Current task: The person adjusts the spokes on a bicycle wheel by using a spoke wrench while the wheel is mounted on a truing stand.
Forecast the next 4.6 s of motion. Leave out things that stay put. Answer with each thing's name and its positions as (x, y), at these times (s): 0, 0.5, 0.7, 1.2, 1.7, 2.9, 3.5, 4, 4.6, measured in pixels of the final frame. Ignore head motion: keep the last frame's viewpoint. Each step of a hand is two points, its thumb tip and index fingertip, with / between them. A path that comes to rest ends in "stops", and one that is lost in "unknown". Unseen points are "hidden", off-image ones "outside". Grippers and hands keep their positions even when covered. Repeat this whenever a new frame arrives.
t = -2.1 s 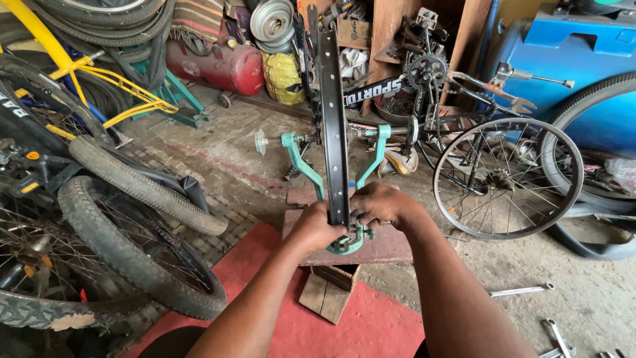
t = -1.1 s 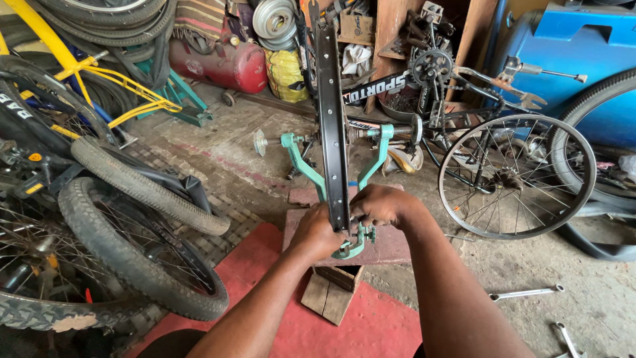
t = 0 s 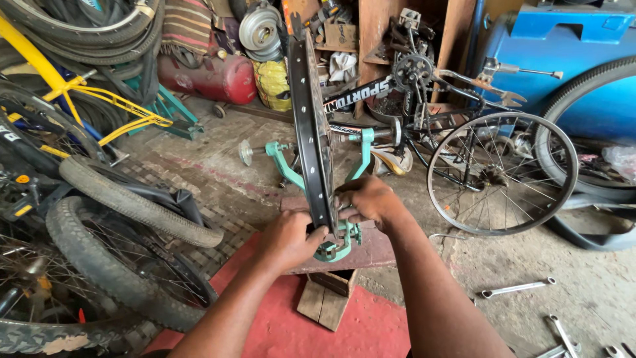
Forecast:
black-rimmed bicycle wheel without tire: (312, 134) (310, 135) (311, 134) (320, 136) (324, 136) (326, 137) (314, 131) stops
left hand: (324, 232)/(317, 230) (322, 240)/(319, 231) (321, 241)/(317, 232) (320, 244)/(315, 236) (321, 244)/(315, 240) (323, 245)/(316, 242) (297, 141)/(293, 141) (306, 239)/(300, 226) (296, 236)/(296, 229)
right hand: (342, 200)/(334, 193) (334, 210)/(336, 209) (337, 211)/(331, 210) (331, 214)/(343, 209) (336, 217)/(333, 214) (334, 219)/(338, 218) (357, 217)/(362, 213) (362, 227)/(362, 223) (361, 228)/(362, 224)

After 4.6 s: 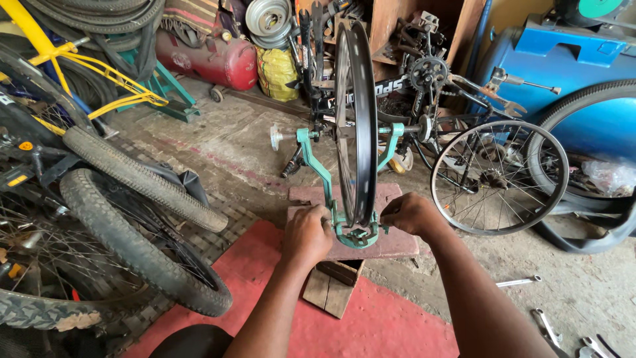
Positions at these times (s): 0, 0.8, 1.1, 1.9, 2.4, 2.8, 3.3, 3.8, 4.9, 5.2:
black-rimmed bicycle wheel without tire: (357, 127) (357, 127) (357, 127) (356, 126) (347, 129) (351, 128) (350, 128) (345, 130) stops
small round metal spoke wrench: hidden hidden hidden (376, 203) (370, 205) (368, 214) (362, 208) (366, 210) hidden hidden
left hand: (327, 223)/(327, 217) (328, 221)/(329, 215) (329, 224)/(330, 216) (358, 218)/(351, 216) (357, 231)/(354, 221) (371, 227)/(358, 222) (377, 230)/(362, 221) (361, 228)/(357, 220) (357, 229)/(352, 218) (357, 229)/(355, 222)
right hand: (384, 221)/(384, 217) (382, 220)/(383, 218) (383, 220)/(382, 217) (382, 204)/(378, 195) (380, 204)/(368, 195) (369, 205)/(363, 203) (370, 217)/(358, 209) (369, 214)/(361, 210) (358, 202)/(366, 203) (355, 205)/(358, 205)

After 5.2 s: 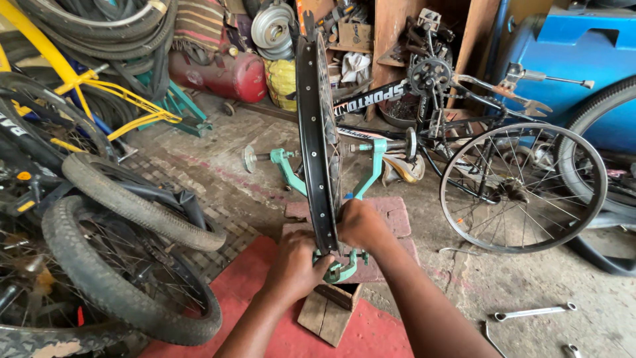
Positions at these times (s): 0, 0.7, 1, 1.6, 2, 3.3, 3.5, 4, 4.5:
small round metal spoke wrench: hidden hidden hidden (353, 216) (341, 227) (349, 225) (347, 233) hidden hidden
left hand: (332, 257)/(331, 249) (330, 243)/(325, 243) (330, 245)/(324, 246) (329, 246)/(324, 246) (332, 249)/(328, 247) (331, 249)/(327, 249) (331, 244)/(324, 246) stops
right hand: (339, 227)/(344, 226) (342, 232)/(349, 227) (341, 234)/(350, 229) (357, 217)/(359, 212) (347, 230)/(342, 224) (357, 225)/(351, 217) (349, 231)/(344, 224) (346, 231)/(349, 226) (345, 234)/(349, 229)

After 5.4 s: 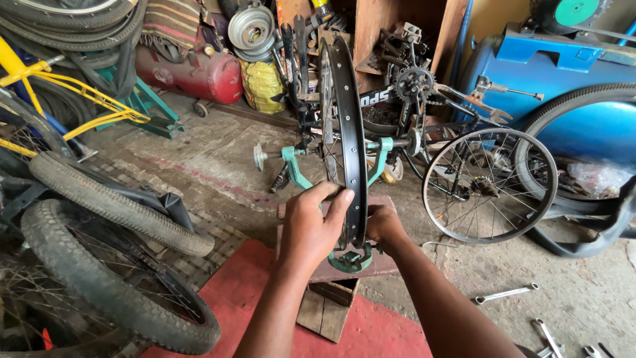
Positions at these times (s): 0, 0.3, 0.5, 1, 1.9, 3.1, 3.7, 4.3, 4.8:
small round metal spoke wrench: hidden hidden hidden hidden hidden (257, 238) (255, 246) (287, 240) (296, 241)
left hand: (350, 194)/(343, 193) (351, 195)/(346, 196) (350, 197)/(344, 197) (338, 255)/(332, 235) (326, 210)/(316, 199) (272, 228)/(274, 229) (269, 231)/(271, 233) (304, 228)/(293, 228) (315, 237)/(300, 231)
right hand: (361, 223)/(356, 217) (363, 232)/(360, 231) (372, 209)/(367, 208) (388, 197)/(382, 187) (404, 135)/(405, 128) outside/(159, 227) (258, 293)/(307, 250) outside outside

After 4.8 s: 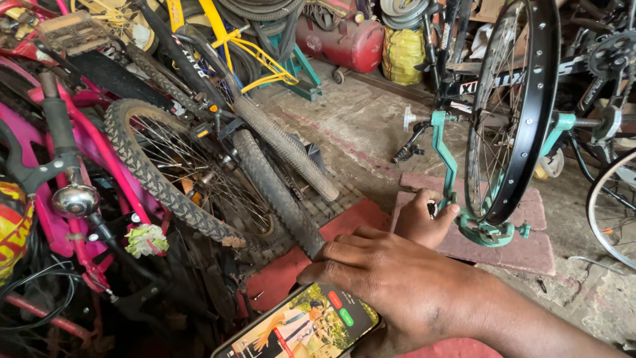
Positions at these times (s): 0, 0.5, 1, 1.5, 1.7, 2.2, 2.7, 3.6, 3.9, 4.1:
black-rimmed bicycle wheel without tire: (512, 111) (512, 111) (512, 111) (512, 111) (512, 111) (512, 111) (512, 111) (512, 111) (512, 111) (520, 93)
small round metal spoke wrench: (433, 208) (435, 209) (435, 210) (436, 213) (436, 215) (439, 217) (439, 218) (441, 202) (477, 142) hidden
smartphone with lit screen: (301, 325) (302, 325) (306, 322) (318, 316) (321, 308) hidden hidden hidden hidden hidden
left hand: (457, 208)/(439, 200) (460, 209)/(444, 200) (458, 211)/(443, 205) (458, 214)/(441, 205) (460, 216)/(443, 209) (462, 220)/(445, 208) (464, 220)/(447, 208) (466, 200)/(458, 203) (470, 121)/(477, 120) (526, 98)/(507, 78)
right hand: (372, 354)/(308, 279) outside/(310, 282) (376, 354)/(311, 276) (392, 336)/(325, 282) (339, 312)/(304, 293) (332, 284)/(303, 255) (324, 280)/(296, 252) (402, 245)/(371, 218) (528, 134)/(531, 102) (532, 138)/(535, 109)

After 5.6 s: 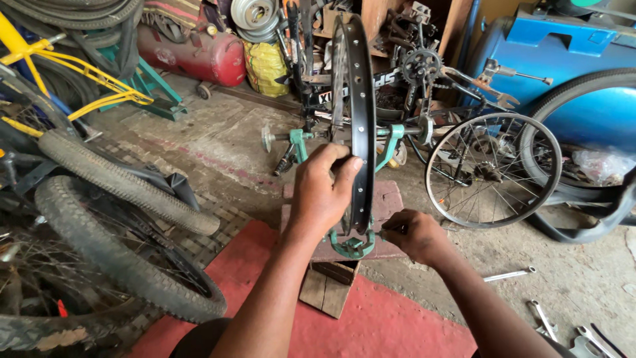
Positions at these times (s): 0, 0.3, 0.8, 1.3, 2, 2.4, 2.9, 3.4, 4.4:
small round metal spoke wrench: hidden hidden hidden hidden hidden (369, 196) (364, 211) (361, 213) (374, 196)
left hand: (357, 159)/(348, 154) (355, 208)/(347, 203) (335, 239)/(324, 223) (340, 211)/(335, 202) (354, 190)/(348, 185) (357, 239)/(346, 223) (366, 244)/(368, 222) (369, 235)/(370, 228) (361, 235)/(358, 226)
right hand: (385, 235)/(388, 229) (385, 230)/(389, 225) (386, 231)/(389, 226) (385, 229)/(387, 224) (391, 229)/(393, 224) (375, 202)/(371, 193) (373, 213)/(361, 203) (374, 215)/(360, 203) (378, 205)/(371, 198)

